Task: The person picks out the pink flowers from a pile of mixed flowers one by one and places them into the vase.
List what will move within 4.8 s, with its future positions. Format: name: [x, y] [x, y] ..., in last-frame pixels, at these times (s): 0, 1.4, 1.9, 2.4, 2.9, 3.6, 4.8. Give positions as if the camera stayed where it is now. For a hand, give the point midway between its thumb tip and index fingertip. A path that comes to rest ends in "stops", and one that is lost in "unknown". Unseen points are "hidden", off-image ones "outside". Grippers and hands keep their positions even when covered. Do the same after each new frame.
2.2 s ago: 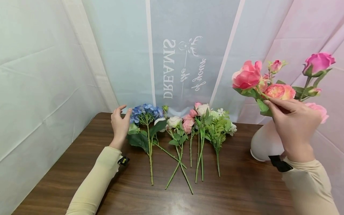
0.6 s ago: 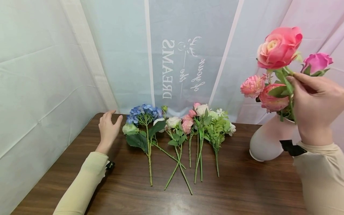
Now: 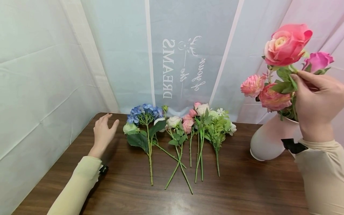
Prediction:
large coral-pink rose: [285, 56] [302, 68] [300, 72] [301, 73] [307, 73] [315, 72] [315, 83]
right hand: [303, 68] [310, 86] [308, 91] [309, 94] unknown

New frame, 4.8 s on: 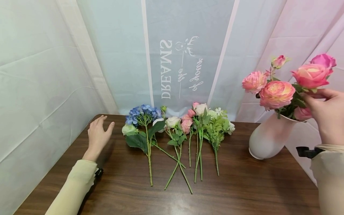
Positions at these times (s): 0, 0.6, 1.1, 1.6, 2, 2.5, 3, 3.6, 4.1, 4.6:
left hand: [110, 120] [109, 120] [110, 119] [117, 115] [126, 111] [139, 108] [155, 108] [171, 112] [182, 116] [191, 119]

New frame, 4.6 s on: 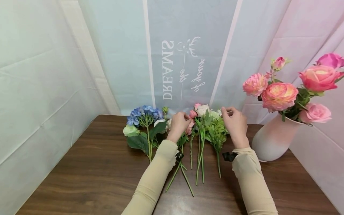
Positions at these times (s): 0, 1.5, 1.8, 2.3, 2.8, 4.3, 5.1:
pink tulip: [193, 115] [194, 112] [194, 111] [195, 106] [196, 104] [200, 99] [193, 97]
small pink rose with leaves: [197, 106] [197, 106] [199, 104] [202, 99] [204, 97] [205, 86] [203, 90]
cream rose with leaves: [203, 111] [203, 111] [205, 110] [209, 109] [209, 111] hidden [199, 118]
left hand: [193, 120] [198, 119] [197, 117] [198, 113] [202, 110] [204, 104] [202, 109]

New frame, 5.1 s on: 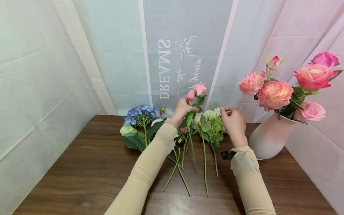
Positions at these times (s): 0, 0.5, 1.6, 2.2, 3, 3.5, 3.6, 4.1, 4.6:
pink tulip: [190, 97] [192, 96] [179, 91] [174, 90] [176, 93] [180, 94] [181, 94] [183, 95] [187, 94]
small pink rose with leaves: [200, 90] hidden [178, 110] stops
left hand: [199, 108] [197, 102] [185, 96] [181, 94] [186, 94] [190, 96] [191, 96] [193, 97] [192, 100]
right hand: [225, 109] [225, 109] [221, 103] [211, 104] [201, 106] [201, 108] [202, 108] [203, 110] [209, 108]

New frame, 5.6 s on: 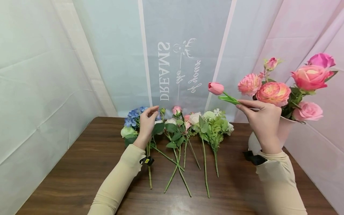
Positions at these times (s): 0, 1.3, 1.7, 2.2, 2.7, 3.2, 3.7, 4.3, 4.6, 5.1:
pink tulip: [217, 90] [248, 56] [248, 44] [246, 40] [261, 35] [270, 34] [278, 44] [282, 51] [286, 51] [284, 58]
left hand: [160, 109] [136, 116] [133, 116] [127, 118] [120, 120] [117, 121] [117, 123] [116, 125] [113, 126] [107, 128]
right hand: [243, 101] [277, 71] [279, 60] [279, 55] [289, 52] [295, 54] [300, 63] [302, 71] [304, 71] [302, 78]

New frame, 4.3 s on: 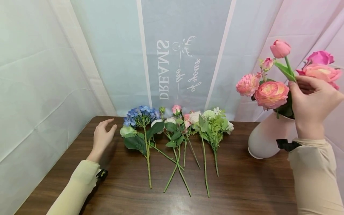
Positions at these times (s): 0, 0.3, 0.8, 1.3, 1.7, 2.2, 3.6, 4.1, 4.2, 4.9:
pink tulip: [282, 51] [286, 51] [284, 58] [282, 65] [282, 66] [282, 68] [288, 81] stops
left hand: [115, 122] [112, 124] [106, 125] [100, 126] [100, 126] [100, 126] [101, 126] [104, 124] [106, 123] [125, 113]
right hand: [302, 72] [305, 72] [302, 79] [301, 85] [299, 79] [295, 75] [303, 87] [303, 87] [304, 87] [316, 83]

